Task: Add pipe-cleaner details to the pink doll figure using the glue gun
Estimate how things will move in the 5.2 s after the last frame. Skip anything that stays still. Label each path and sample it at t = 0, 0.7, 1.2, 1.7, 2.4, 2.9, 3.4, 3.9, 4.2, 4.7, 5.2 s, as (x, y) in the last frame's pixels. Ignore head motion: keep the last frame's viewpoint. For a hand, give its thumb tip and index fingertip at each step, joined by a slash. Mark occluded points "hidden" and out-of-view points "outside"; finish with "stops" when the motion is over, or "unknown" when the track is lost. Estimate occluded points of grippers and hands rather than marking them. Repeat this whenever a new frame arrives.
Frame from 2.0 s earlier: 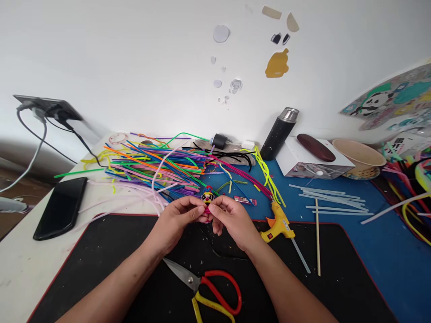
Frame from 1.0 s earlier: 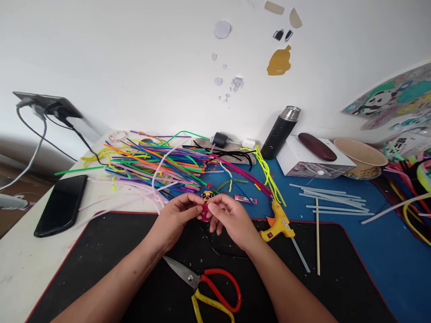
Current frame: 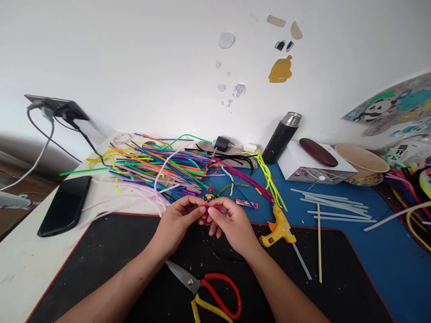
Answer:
left hand: (208, 207)/(206, 206) (207, 207)/(205, 208) (205, 208)/(206, 210) (201, 214)/(210, 216) (205, 208)/(206, 205) (206, 206)/(206, 210) (206, 207)/(205, 211) (209, 210)/(209, 206) (208, 211)/(209, 208) (210, 212)/(210, 211) (203, 204)/(203, 205)
right hand: (208, 207)/(208, 209) (208, 207)/(209, 211) (208, 208)/(210, 213) (209, 215)/(208, 220) (210, 209)/(212, 214) (208, 212)/(210, 217) (207, 212)/(209, 214) (211, 211)/(210, 213) (208, 212)/(209, 215) (205, 214)/(209, 217) (206, 210)/(207, 214)

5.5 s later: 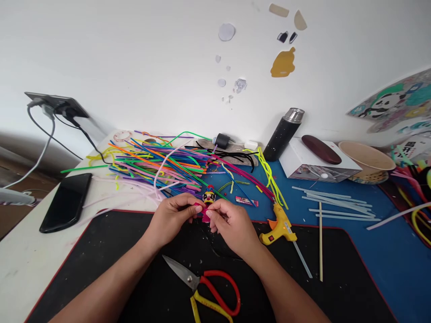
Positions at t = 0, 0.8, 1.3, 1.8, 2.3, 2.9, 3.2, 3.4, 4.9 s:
left hand: (206, 207)/(204, 210) (208, 209)/(211, 212) (204, 204)/(208, 200) (204, 211)/(216, 207) (207, 205)/(209, 203) (207, 209)/(212, 207) (204, 214)/(218, 213) (205, 214)/(218, 213) (207, 206)/(205, 202)

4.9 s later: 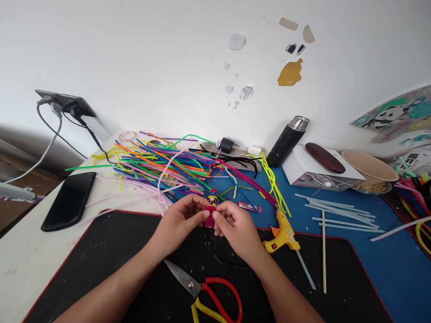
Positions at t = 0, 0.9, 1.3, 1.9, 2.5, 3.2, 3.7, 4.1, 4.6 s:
left hand: (212, 210)/(209, 207) (213, 212)/(211, 212) (213, 212)/(211, 212) (212, 211)/(209, 211) (214, 214)/(212, 212) (213, 215)/(213, 215) (214, 214)/(211, 212) (214, 213)/(212, 216) (214, 216)/(211, 217)

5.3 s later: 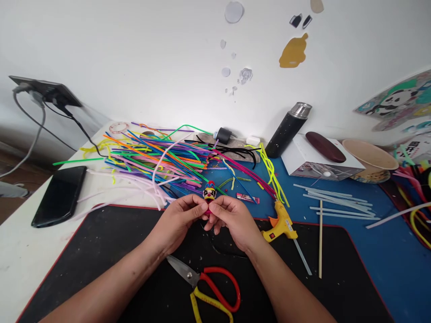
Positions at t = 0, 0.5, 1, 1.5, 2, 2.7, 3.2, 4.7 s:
left hand: (210, 205)/(206, 209) (210, 205)/(203, 204) (211, 207)/(203, 203) (211, 208)/(203, 204) (206, 201)/(205, 201) (206, 200)/(203, 200) (209, 203)/(205, 208) (211, 206)/(203, 216)

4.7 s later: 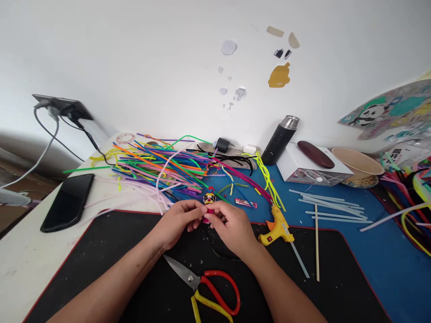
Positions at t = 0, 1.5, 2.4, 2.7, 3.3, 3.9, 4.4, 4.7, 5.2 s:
pink doll figure with yellow face: (209, 198) (209, 198) (208, 199) (208, 194) (204, 190) (206, 194) stops
small magenta pipe-cleaner piece: (209, 211) (206, 208) (212, 205) (215, 201) (219, 196) (215, 200) stops
left hand: (211, 208)/(203, 218) (205, 206)/(208, 208) (209, 213)/(204, 215) (208, 208)/(205, 209) (208, 204)/(205, 200) (212, 208)/(204, 204) stops
right hand: (207, 213)/(203, 211) (208, 211)/(210, 212) (216, 207)/(216, 209) (217, 201)/(219, 204) (221, 199)/(223, 202) (218, 203)/(219, 207) stops

